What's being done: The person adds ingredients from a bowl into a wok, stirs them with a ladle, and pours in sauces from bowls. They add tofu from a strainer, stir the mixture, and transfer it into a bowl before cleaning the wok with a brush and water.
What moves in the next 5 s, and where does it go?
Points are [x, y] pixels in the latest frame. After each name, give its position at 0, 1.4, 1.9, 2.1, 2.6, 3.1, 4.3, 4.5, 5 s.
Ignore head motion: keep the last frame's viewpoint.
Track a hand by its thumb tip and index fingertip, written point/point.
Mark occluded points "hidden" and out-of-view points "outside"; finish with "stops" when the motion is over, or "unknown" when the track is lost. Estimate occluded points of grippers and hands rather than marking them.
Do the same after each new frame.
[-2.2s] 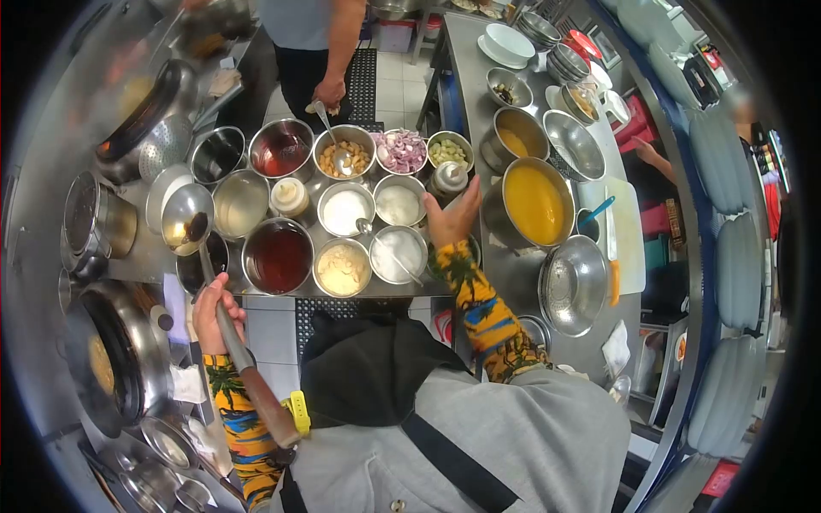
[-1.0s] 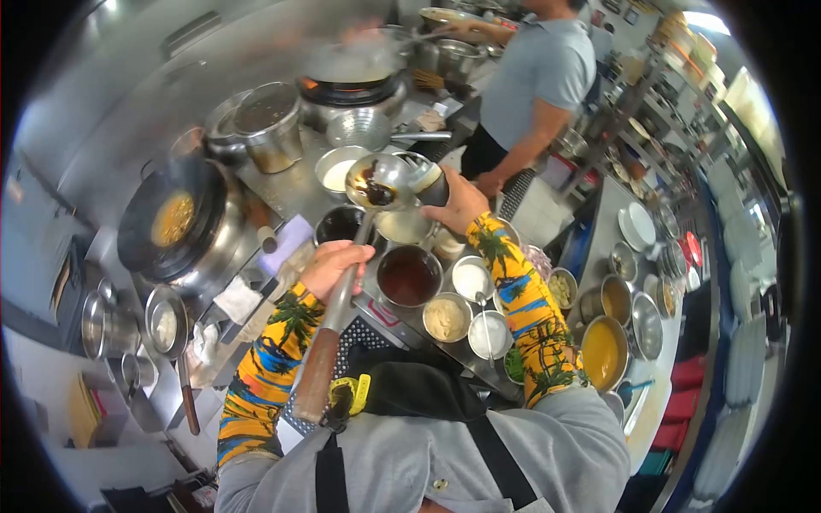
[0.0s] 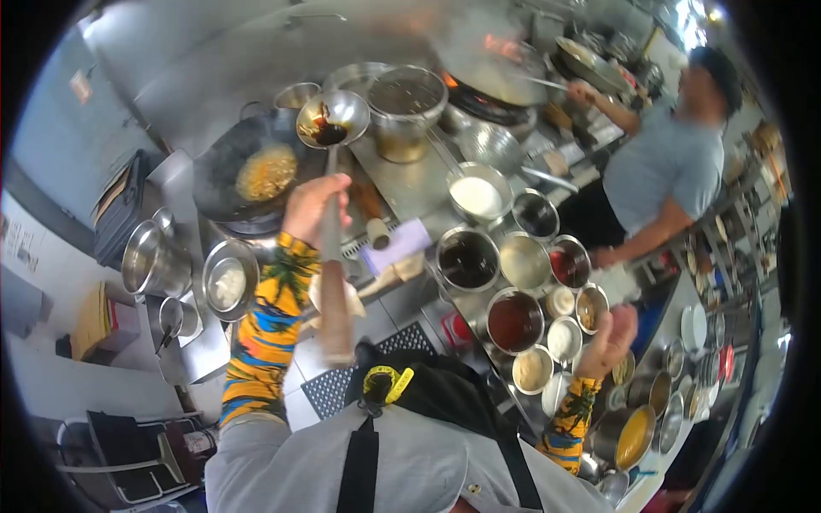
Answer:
long-handled steel ladle: [331, 186] [279, 153] [287, 153] [281, 175] [287, 156] [290, 159] [268, 185] [285, 172] [265, 171]
left hand: [339, 177]/[344, 184] [260, 210]/[256, 197] [276, 205]/[270, 212] [280, 208]/[275, 214] [273, 205]/[271, 201] [324, 340]/[323, 343] [288, 320]/[286, 317] [256, 238]/[253, 228] [274, 200]/[271, 208]
right hand: [609, 315]/[625, 309] [296, 180]/[297, 162] [294, 182]/[295, 162] [295, 199]/[291, 188] [295, 174]/[293, 160] [302, 185]/[301, 164] [331, 211]/[302, 187] [324, 198]/[315, 179] [303, 207]/[293, 181]

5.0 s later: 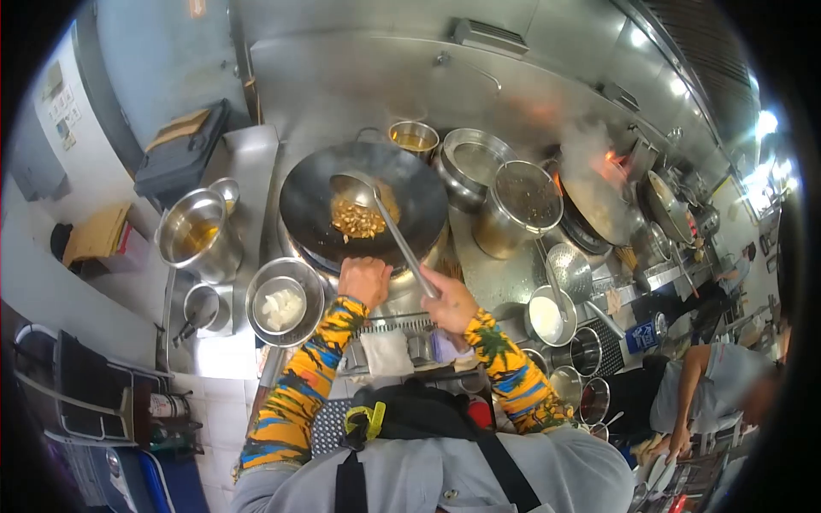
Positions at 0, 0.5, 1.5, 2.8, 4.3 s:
long-handled steel ladle: [395, 233] [415, 222] [482, 146] [584, 350] [575, 379]
left hand: [389, 266]/[380, 271] [386, 272]/[377, 277] [347, 372]/[343, 360] [524, 318]/[518, 313] [280, 308]/[281, 305]
right hand: [424, 294]/[421, 259] [445, 297]/[448, 261] [483, 133]/[483, 132] [565, 424]/[582, 399] [571, 428]/[574, 410]

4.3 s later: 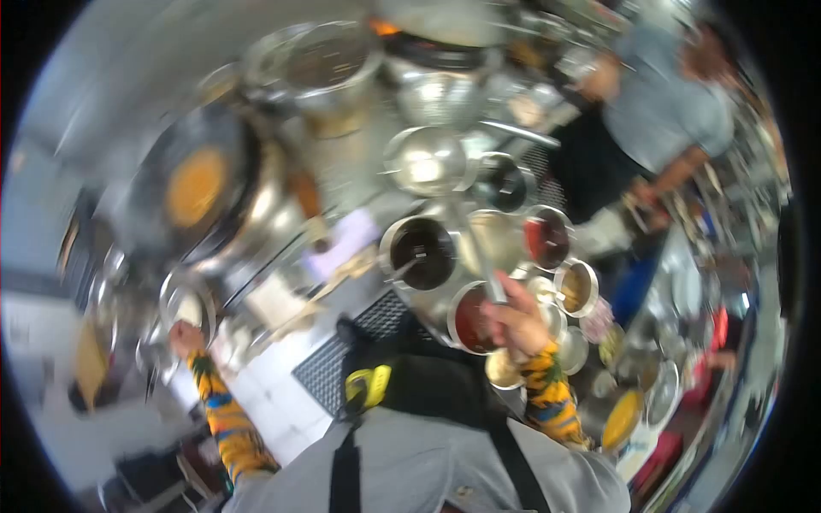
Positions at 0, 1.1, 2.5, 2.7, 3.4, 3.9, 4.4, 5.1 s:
long-handled steel ladle: [468, 237] [397, 208] [238, 185] [229, 198] [230, 170] [245, 185] [241, 200] [249, 158]
small steel bowl: [187, 308] [184, 320] [137, 318] [143, 319] [173, 324] [155, 330] [140, 337] [129, 343]
white tofu cubes: [189, 309] [187, 321] [164, 327] [163, 326] stops
left hand: [181, 321]/[182, 318] [185, 346]/[186, 344] [143, 335]/[142, 339] [149, 337]/[152, 344] [186, 333]/[189, 339] [165, 347]/[169, 353] [147, 361]/[151, 364] [135, 371]/[139, 374]
right hand: [490, 310]/[493, 277] [437, 320]/[423, 273] [221, 265]/[209, 232] [219, 275]/[204, 240] [205, 240]/[197, 205] [219, 255]/[217, 223] [219, 261]/[213, 233] [227, 231]/[223, 198]

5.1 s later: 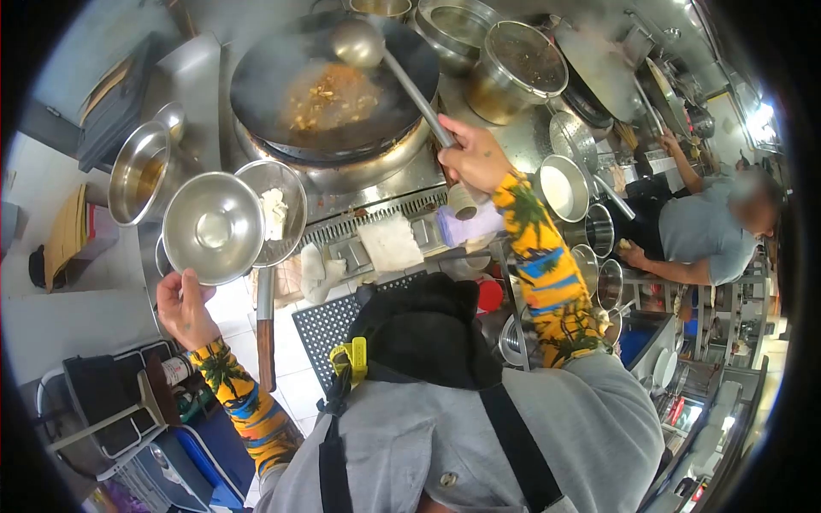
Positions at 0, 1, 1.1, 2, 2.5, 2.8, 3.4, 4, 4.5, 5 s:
long-handled steel ladle: [413, 92] [411, 117] [404, 131] [359, 114] [366, 92] [366, 92] [366, 92] [393, 107] [397, 90] [406, 108]
small steel bowl: [213, 228] [226, 204] [223, 208] [375, 235] [631, 469] [614, 512] [602, 506] hidden hidden hidden
mesh strainer with wooden handle: [273, 231] [273, 231] [273, 231] [273, 231] [273, 231] [273, 231] [273, 231] [273, 231] [262, 235] [227, 229]
white tofu cubes: [272, 213] [272, 213] [272, 213] [272, 213] [272, 213] [272, 213] [272, 213] [272, 213] [263, 219] [224, 211]
left hand: [185, 271]/[186, 276] [189, 244]/[188, 246] [188, 248]/[188, 250] [286, 240]/[281, 245] [561, 394]/[558, 390] [565, 463]/[562, 458] [482, 362]/[475, 356] [241, 318]/[233, 310] [278, 349]/[277, 330] [266, 378]/[259, 351]
right hand: [442, 158]/[439, 122] [432, 185]/[431, 146] [446, 206]/[440, 165] [426, 178]/[425, 158] [553, 430]/[563, 419] [577, 449]/[589, 441] [519, 443]/[521, 428] [406, 150]/[406, 152] [418, 135]/[416, 102] [444, 171]/[433, 134]

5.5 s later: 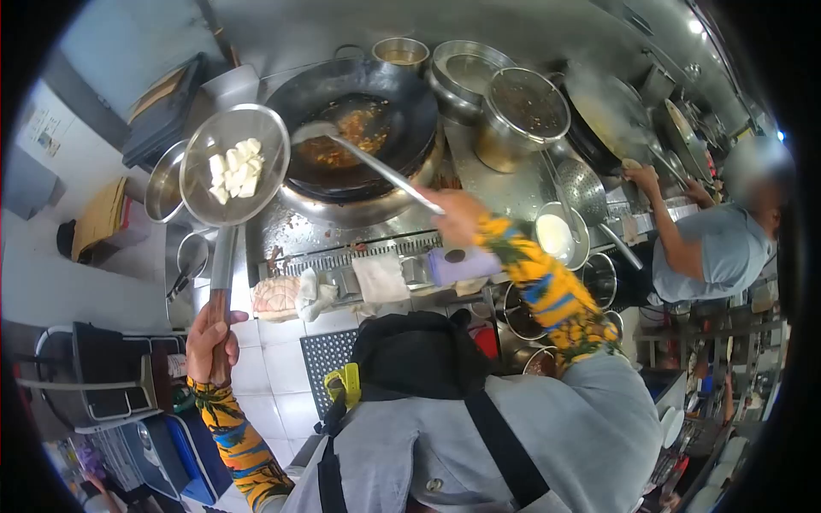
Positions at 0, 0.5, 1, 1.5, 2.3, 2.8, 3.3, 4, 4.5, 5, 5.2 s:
long-handled steel ladle: [385, 171] [408, 152] [404, 134] [383, 126] [423, 151] [435, 159] [416, 160] [407, 164] [409, 223] [446, 399] [433, 453]
large black wok: [350, 124] [350, 124] [350, 124] [350, 124] [350, 124] [350, 124] [350, 124] [350, 124] [344, 120] [351, 174] [329, 229]
mesh strainer with wooden handle: [232, 186] [244, 159] [272, 144] [319, 87] [246, 247] [242, 239] [256, 248] stops
white tofu cubes: [236, 171] [250, 146] [276, 133] [322, 65] [376, 107] [379, 117] [367, 120] [352, 136] [352, 136] [322, 219] [303, 297]
crumpled white cloth: [314, 294] [314, 294] [314, 294] [314, 294] [314, 294] [314, 294] [314, 294] [315, 241] [341, 177] [281, 292] [240, 357]
left hand: [220, 323]/[224, 295] [224, 292]/[232, 268] [257, 242]/[263, 228] [320, 168]/[318, 161] [267, 353]/[268, 334] [279, 320]/[261, 299] [276, 332]/[263, 318] [298, 221]/[323, 224] [355, 180]/[354, 182] [345, 315]/[339, 307] [294, 371]/[296, 370]
right hand: [439, 218]/[414, 185] [444, 205]/[438, 174] [438, 205]/[434, 164] [403, 180]/[402, 144] [495, 191]/[465, 173] [503, 209]/[474, 188] [478, 205]/[452, 183] [442, 246]/[446, 211] [418, 380]/[434, 337] outside/[389, 512] outside

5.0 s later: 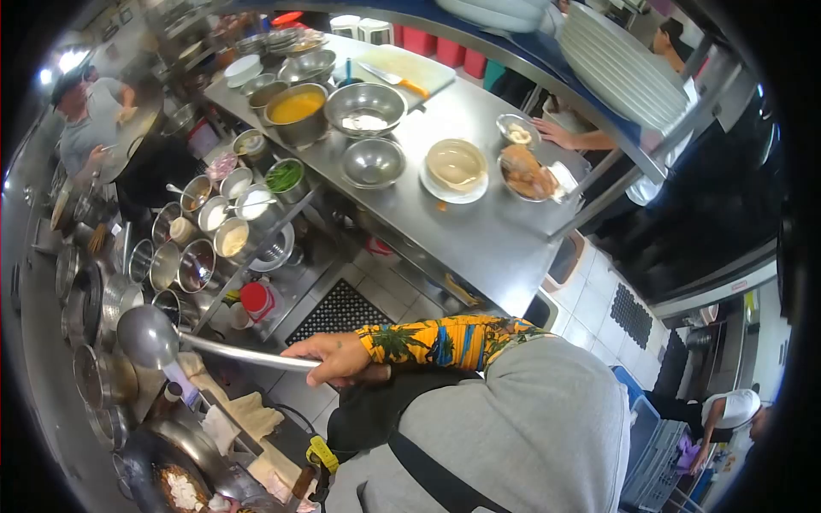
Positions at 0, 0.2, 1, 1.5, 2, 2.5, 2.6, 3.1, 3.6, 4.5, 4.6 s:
long-handled steel ladle: [231, 350] [299, 339] [518, 411] [536, 443] [524, 427] [482, 471] [484, 475] [579, 398] [564, 214] [529, 204] [508, 242]
large black wok: [173, 480] [210, 488] [426, 440] [429, 441] [424, 457] [441, 464] [448, 462] [480, 401] [434, 320] [381, 252] [384, 291]
white tofu cubes: [182, 490] [220, 488] [426, 425] [410, 411] [416, 440] [441, 488] [443, 495] [546, 422] [529, 191] [486, 177] [486, 177]
crumpled white cloth: [219, 503] outside [453, 480] [456, 486] [440, 480] [452, 496] [457, 501] [480, 473] [431, 429] [377, 382] [399, 413]
left hand: [205, 460]/[211, 464] [257, 479]/[265, 476] [445, 475]/[448, 473] [447, 475]/[446, 468] [437, 476]/[439, 474] [450, 492]/[451, 488] [453, 495]/[453, 493] [477, 463]/[479, 465] [428, 416]/[431, 418] [371, 366]/[375, 369] [391, 396]/[396, 399]
right hand: [314, 384]/[281, 363] [384, 378]/[344, 357] [577, 440]/[555, 417] [570, 473]/[559, 450] [562, 444]/[550, 427] [520, 471]/[499, 463] [520, 472]/[501, 468] [618, 401]/[594, 396] [582, 243]/[574, 237] [549, 270]/[538, 243] [553, 306]/[534, 272]

